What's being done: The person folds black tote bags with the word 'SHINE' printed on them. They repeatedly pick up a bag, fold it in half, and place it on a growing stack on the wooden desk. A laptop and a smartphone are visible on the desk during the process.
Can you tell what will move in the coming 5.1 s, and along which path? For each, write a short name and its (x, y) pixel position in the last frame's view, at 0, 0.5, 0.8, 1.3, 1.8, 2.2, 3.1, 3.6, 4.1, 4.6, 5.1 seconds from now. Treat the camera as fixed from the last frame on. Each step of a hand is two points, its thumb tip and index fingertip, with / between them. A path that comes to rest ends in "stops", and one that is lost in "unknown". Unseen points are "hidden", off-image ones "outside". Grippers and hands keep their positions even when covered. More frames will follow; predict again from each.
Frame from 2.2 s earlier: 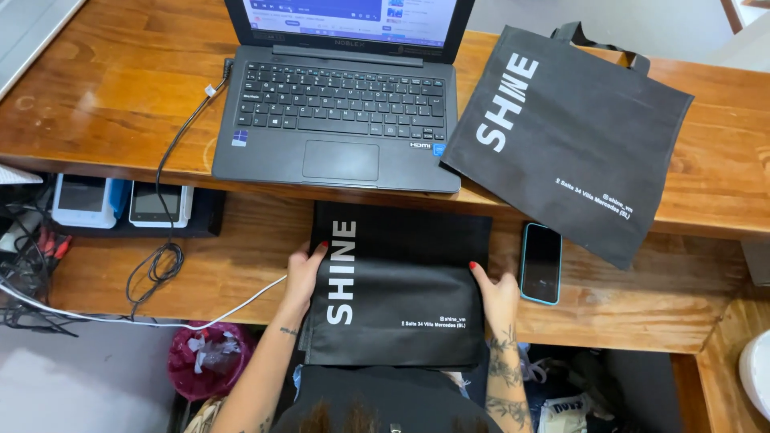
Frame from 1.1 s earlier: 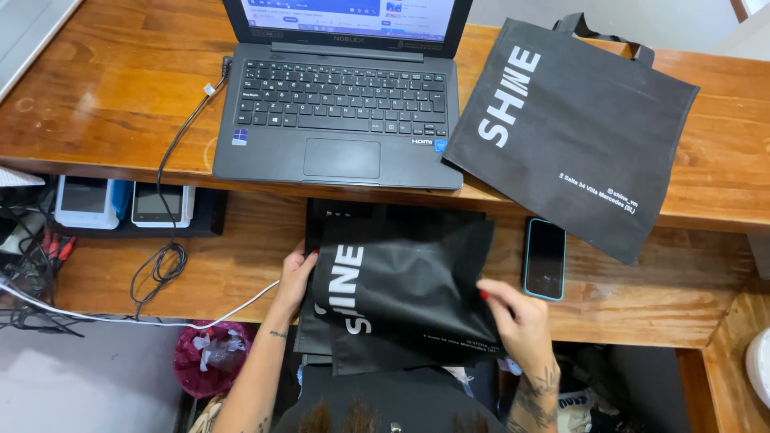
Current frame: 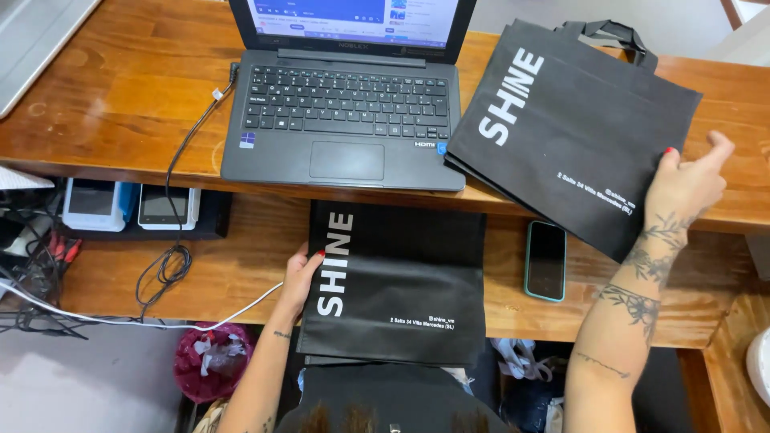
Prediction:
black SHINE tote bag: (395, 283) (395, 283) (397, 285) (401, 287) (405, 288) (432, 290) (533, 249) (574, 128) (591, 95) stops
left hand: (324, 252)/(328, 243) (322, 253)/(305, 226) (330, 256)/(319, 232) (335, 256)/(330, 244) (332, 253)/(333, 255) (331, 252)/(339, 251) (328, 256)/(328, 237) (328, 253)/(333, 239) (327, 248)/(335, 240) (332, 253)/(333, 241) (322, 247)/(324, 241)
right hand: (677, 152)/(706, 136) (656, 273)/(629, 261) (485, 278)/(487, 284) (472, 264)/(481, 267) (479, 272)/(484, 274) (515, 272)/(512, 267) (701, 207)/(691, 199) (677, 170)/(728, 147) (654, 221)/(633, 215) (466, 257)/(488, 249) (480, 244)/(486, 243)

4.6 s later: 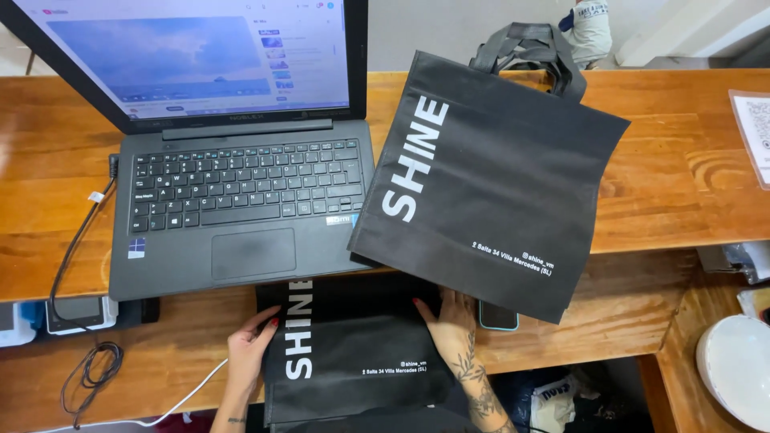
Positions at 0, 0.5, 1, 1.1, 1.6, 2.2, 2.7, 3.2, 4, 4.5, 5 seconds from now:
black SHINE tote bag: (359, 349) (356, 346) (355, 350) (354, 351) (379, 343) (489, 172) (495, 180) stops
black SHINE tote bag: hidden hidden hidden hidden hidden (353, 349) (353, 349) (354, 339) (357, 363) (337, 406) (565, 224)
left hand: (276, 322)/(277, 306) (265, 315)/(268, 306) (261, 317)/(266, 304) (259, 318)/(265, 305) (256, 318)/(261, 305) (262, 320)/(265, 303) (265, 321)/(267, 307) (265, 319)/(262, 303) (264, 320)/(269, 306) (259, 324)/(255, 301) (263, 320)/(272, 310)
right hand: (417, 301)/(440, 287) (428, 288)/(436, 283) (408, 319)/(408, 320) (397, 342)/(392, 339) (541, 333)/(560, 340) (579, 175)/(635, 141) (472, 330)/(468, 329) (422, 309)/(437, 296) (432, 349)/(421, 329) (410, 407)/(384, 403) (651, 217)/(666, 187)

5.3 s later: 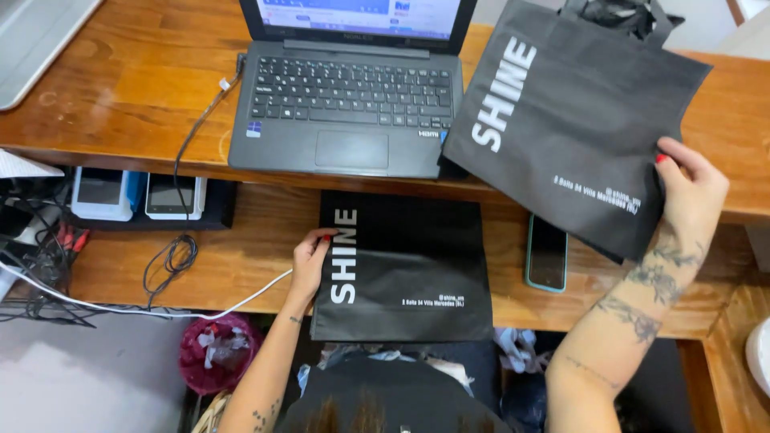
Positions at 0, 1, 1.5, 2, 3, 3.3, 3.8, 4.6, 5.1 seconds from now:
black SHINE tote bag: (403, 267) (407, 268) (402, 268) (418, 272) (625, 111) (586, 125) stops
black SHINE tote bag: hidden hidden hidden hidden (405, 268) (405, 268) (405, 268) (405, 270) (410, 294)
left hand: (325, 236)/(335, 230) (342, 241)/(334, 221) (323, 238)/(333, 226) (324, 236)/(331, 225) (323, 235)/(331, 225) (325, 235)/(332, 224) (324, 238)/(331, 224) (326, 236)/(326, 218) (315, 232)/(319, 216)
right hand: (661, 158)/(662, 137) (476, 272)/(490, 260) (477, 248)/(485, 247) (499, 260)/(495, 255) (767, 113)/(748, 127) (692, 126)/(742, 114) (507, 246)/(506, 251) (477, 252)/(476, 240) (493, 297)/(470, 287)

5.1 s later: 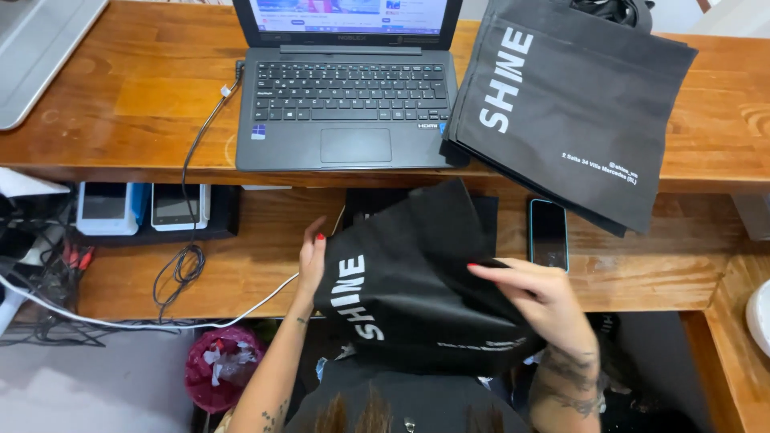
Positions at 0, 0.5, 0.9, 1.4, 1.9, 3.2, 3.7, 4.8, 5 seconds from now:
black SHINE tote bag: (421, 283) (613, 106) (582, 117) stops
black SHINE tote bag: hidden (412, 266) (413, 267) (412, 268) (416, 267) (603, 90) (588, 106) (577, 130) (592, 182)
left hand: (320, 234)/(322, 219) (354, 252)/(357, 243) (352, 248)/(356, 246) (341, 242)/(354, 249) (342, 238)/(354, 248) (336, 232)/(347, 230) (341, 236)/(351, 233) (344, 238)/(355, 237) (346, 242)/(355, 239)
right hand: (502, 279)/(479, 271) (731, 122)/(747, 93) (662, 123)/(688, 102) (543, 265)/(540, 253) (483, 245)/(489, 223) (733, 66)/(720, 53) (695, 90)/(698, 95) (647, 147)/(675, 103) (659, 212)/(682, 183)

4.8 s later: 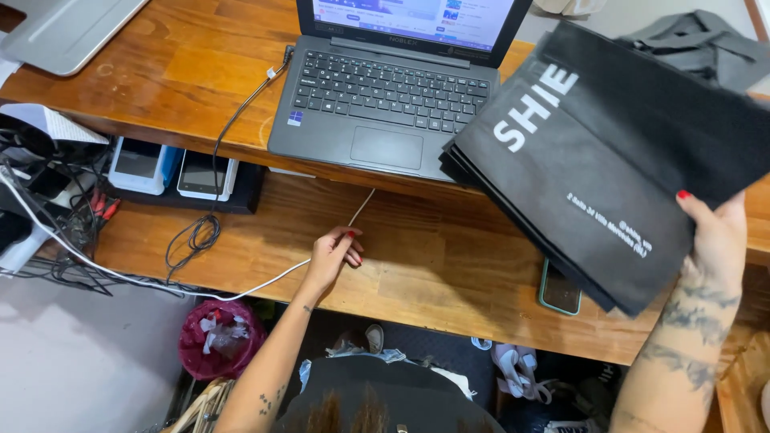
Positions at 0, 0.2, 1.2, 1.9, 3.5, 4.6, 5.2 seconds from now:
black SHINE tote bag: (613, 155) (613, 155) (613, 155) (613, 155) (613, 155) (413, 274) (422, 278)
black SHINE tote bag: (608, 168) (613, 225) (457, 319) (411, 273) hidden (607, 162) (607, 162)
left hand: (351, 234)/(362, 234) (352, 237)/(362, 236) (391, 275)/(417, 291) (356, 241)/(347, 224) (347, 242)/(345, 226) (349, 242)/(346, 225) (343, 237)/(345, 226)
right hand: (678, 199)/(717, 159) (679, 268)/(710, 243) (529, 342)/(529, 325) (495, 258)/(500, 254) unknown

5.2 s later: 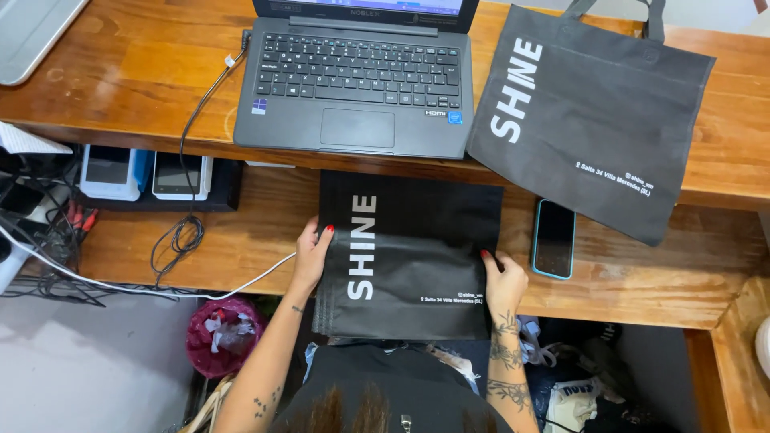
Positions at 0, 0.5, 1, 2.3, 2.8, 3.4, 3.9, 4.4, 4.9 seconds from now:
black SHINE tote bag: hidden hidden hidden (405, 256) (404, 258) (413, 260) (415, 277) (499, 288) (603, 119)
black SHINE tote bag: (414, 257) (433, 276) (417, 276) (594, 126) (590, 129) (590, 129) (590, 129) (590, 129) hidden
right hand: (486, 250)/(491, 254) (517, 264)/(514, 253) (512, 290)/(501, 276) (682, 150)/(716, 134) (484, 249)/(499, 269) (490, 253)/(496, 256) (498, 271)/(491, 258) (636, 232)/(634, 251) (704, 116)/(707, 121)

